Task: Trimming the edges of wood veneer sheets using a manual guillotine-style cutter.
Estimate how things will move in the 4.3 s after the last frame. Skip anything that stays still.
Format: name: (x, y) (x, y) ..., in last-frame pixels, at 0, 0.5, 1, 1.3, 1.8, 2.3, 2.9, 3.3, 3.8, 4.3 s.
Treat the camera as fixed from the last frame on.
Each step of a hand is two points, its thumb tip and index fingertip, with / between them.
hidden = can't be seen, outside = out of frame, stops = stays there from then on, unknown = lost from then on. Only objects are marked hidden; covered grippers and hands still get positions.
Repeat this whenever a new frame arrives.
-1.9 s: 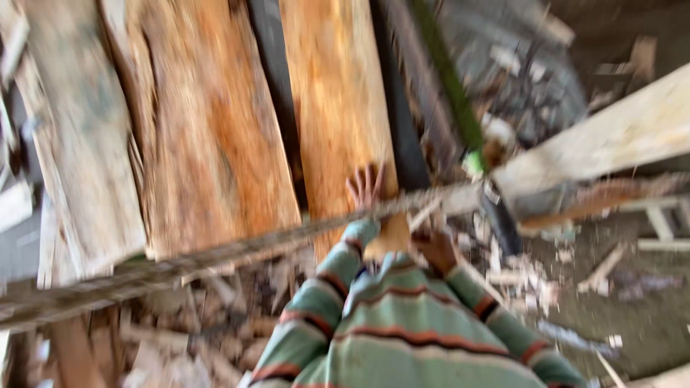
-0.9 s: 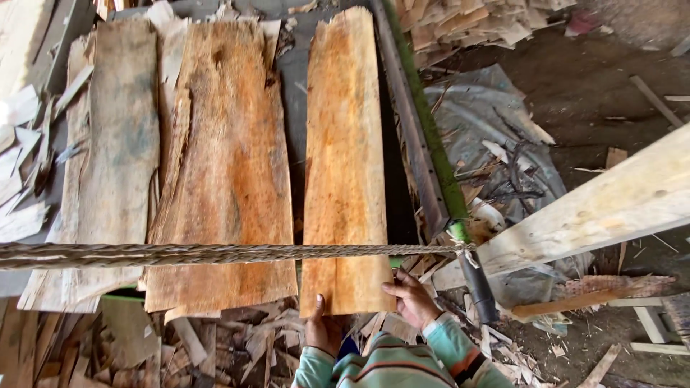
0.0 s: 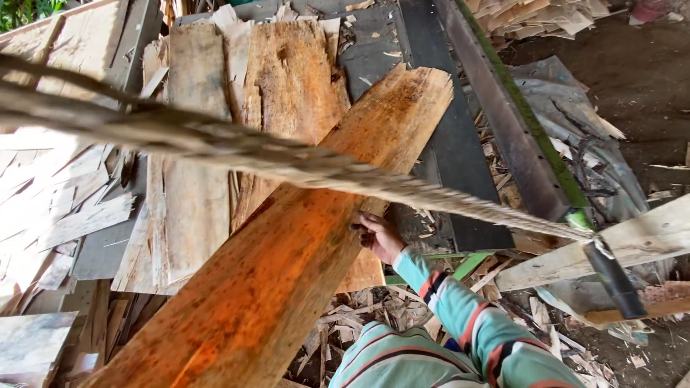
long narrow orange veneer sheet: (291, 248) (250, 232) (252, 217) (229, 216) (249, 209) (284, 194) (303, 188) (301, 184) (293, 186) (292, 184)
green cutter blade arm with black handle: (517, 135) (517, 135) (517, 135) (517, 135) (517, 135) (474, 125) (504, 134) (509, 139) (485, 150) (514, 126)
right hand: (367, 216)/(358, 212) (351, 190)/(364, 191) (348, 193)/(346, 190) (332, 217)/(329, 211) (442, 282)/(432, 274) (606, 239)/(586, 240) (547, 275)/(556, 257) (548, 284)/(563, 274) (513, 288)/(525, 289) (553, 261)/(568, 261)

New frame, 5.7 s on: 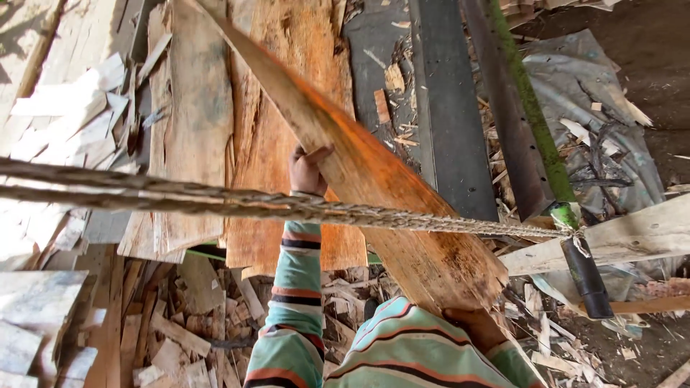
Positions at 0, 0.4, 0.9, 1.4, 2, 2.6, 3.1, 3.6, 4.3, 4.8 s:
long narrow orange veneer sheet: (361, 172) (430, 115) (407, 123) (420, 160) (434, 155) (435, 135) (434, 143) (432, 146) (430, 149) (428, 159)
green cutter blade arm with black handle: (523, 124) (523, 124) (523, 124) (523, 124) (523, 124) (505, 138) (499, 146) (491, 159) (528, 143) (524, 140)
left hand: (317, 148)/(319, 140) (357, 112)/(358, 102) (380, 212)/(390, 215) (388, 272)/(393, 266) (388, 234)/(399, 235) (407, 188)/(397, 184) (401, 188)/(396, 188) (408, 198)/(404, 189) (394, 225)/(395, 219) (393, 256)/(395, 250)
right hand: (449, 311)/(443, 309) (417, 285)/(414, 281) (453, 291)/(443, 289) (473, 283)/(469, 282) (544, 271)/(529, 264) (533, 276)/(546, 254) (526, 280)/(537, 261) (492, 284)/(506, 270) (570, 262)/(538, 267) (492, 278)/(483, 274)

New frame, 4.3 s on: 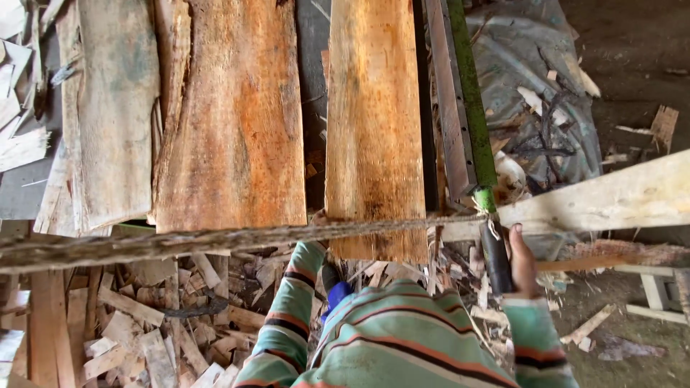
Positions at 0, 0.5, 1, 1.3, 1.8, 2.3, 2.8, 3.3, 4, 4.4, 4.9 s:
long narrow orange veneer sheet: (375, 113) (377, 123) (373, 122) (370, 114) (377, 127) (375, 132) (268, 154) (70, 245) hidden hidden hidden
wide tapered orange veneer sheet: (235, 102) (235, 102) (235, 102) (235, 102) (235, 102) (235, 102) (235, 102) (235, 102) (235, 102) (235, 102) (220, 120)
green cutter blade arm with black handle: (461, 108) (409, 106) stops
thin veneer offcut strip: hidden (438, 255) (450, 260) (454, 271) hidden hidden hidden hidden hidden hidden hidden
left hand: (341, 196)/(342, 189) (345, 225)/(347, 220) (343, 230)/(351, 229) (329, 216)/(343, 215) (341, 225)/(352, 225) (342, 189)/(351, 184) (282, 247)/(279, 236) (114, 318)/(103, 305) (187, 295)/(186, 285) (221, 254)/(226, 242) (221, 237)/(201, 242)
right hand: (504, 226)/(477, 232) (437, 243)/(429, 240) (446, 285)/(444, 285) (480, 323)/(486, 326) (420, 264)/(424, 244) (415, 277)/(413, 261) (373, 269)/(370, 247) (233, 279)/(225, 252) (247, 296)/(244, 279) (298, 264)/(306, 243) (303, 278)/(314, 252)

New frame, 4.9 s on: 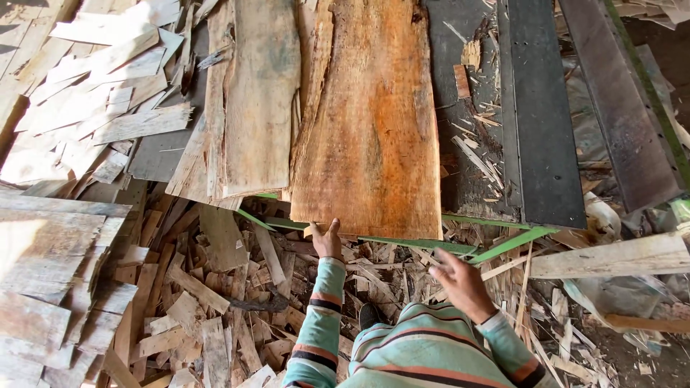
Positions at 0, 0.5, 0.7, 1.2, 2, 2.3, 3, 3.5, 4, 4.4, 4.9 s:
wide tapered orange veneer sheet: (369, 108) (374, 105) (378, 109) (403, 113) (514, 133) (491, 162) (475, 170) (463, 169) (456, 179) (453, 146) (467, 172)
left hand: (335, 218)/(308, 220) (325, 211)/(315, 207) (331, 200)/(329, 204) (378, 199)/(379, 206) (409, 230)/(413, 230) (426, 238)/(442, 246) (419, 234)/(409, 221) (428, 239)/(421, 225) (417, 250)/(410, 230) (400, 238)/(401, 225) (407, 235)/(403, 225)
right hand: (435, 266)/(441, 244) (418, 283)/(420, 265) (423, 277)/(426, 258) (382, 234)/(396, 202) (562, 213)/(561, 202) (554, 268)/(552, 260) (517, 280)/(515, 280) (565, 297)/(542, 290) (550, 288)/(542, 279) (550, 267)/(548, 261) (555, 276)/(558, 277)

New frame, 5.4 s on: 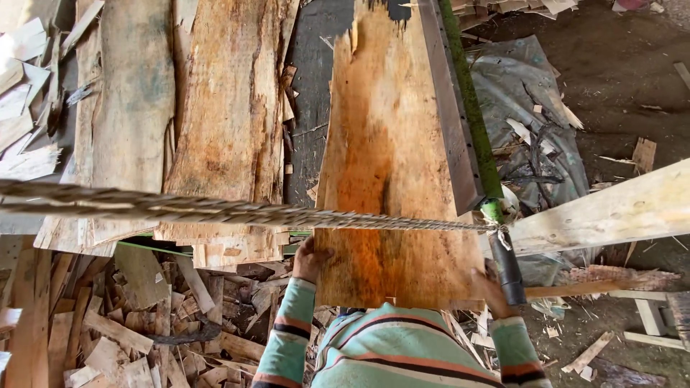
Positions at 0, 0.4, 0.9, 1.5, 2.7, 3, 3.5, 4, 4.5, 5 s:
wide tapered orange veneer sheet: (390, 162) (388, 147) (380, 121) (378, 122) (371, 151) (373, 160) (377, 171) (382, 172) (384, 180) (377, 175)
green cutter blade arm with black handle: (460, 119) (459, 113) (452, 119) (453, 125) (479, 168) stops
left hand: (330, 249)/(327, 238) (321, 229)/(321, 222) (327, 191)/(321, 179) (324, 190)/(321, 182) (321, 220)/(316, 213) (319, 215)/(310, 206) (318, 214)/(318, 209) (329, 214)/(323, 205) (332, 216)/(326, 207) (357, 223)/(351, 192)
right hand: (475, 275)/(489, 267) (490, 254)/(490, 246) (474, 260)/(486, 254) (472, 269)/(484, 252) (439, 255)/(446, 241) (427, 291)/(428, 289) (422, 255)/(418, 257) (424, 253)/(420, 254) (428, 257)/(431, 269) (424, 250)/(418, 253)

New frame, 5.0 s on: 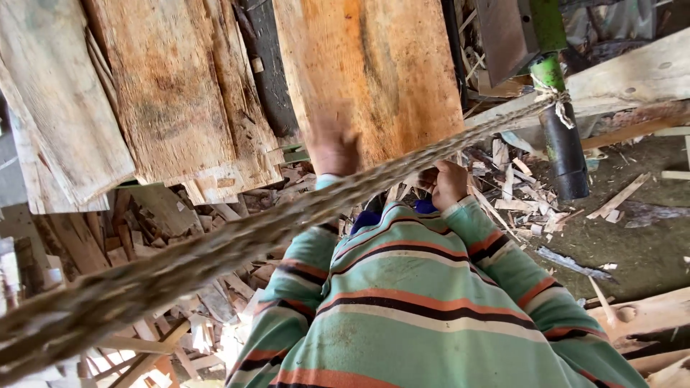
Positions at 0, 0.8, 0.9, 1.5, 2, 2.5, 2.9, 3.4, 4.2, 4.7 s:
left hand: (354, 138)/(340, 101) (414, 157)/(423, 125) (422, 154)/(425, 125) (412, 149)/(421, 125) (414, 146)/(419, 118) (408, 142)/(418, 114) (412, 143)/(422, 116) (429, 139)/(421, 102) (434, 140)/(419, 104) (428, 133)/(418, 100)
right hand: (437, 155)/(430, 160) (434, 147)/(435, 138) (434, 137)/(439, 137) (443, 182)/(449, 174) (447, 146)/(452, 142) (441, 159)/(456, 146) (443, 160)/(442, 162) (436, 159)/(445, 169) (429, 153)/(430, 151) (430, 154)/(424, 155)

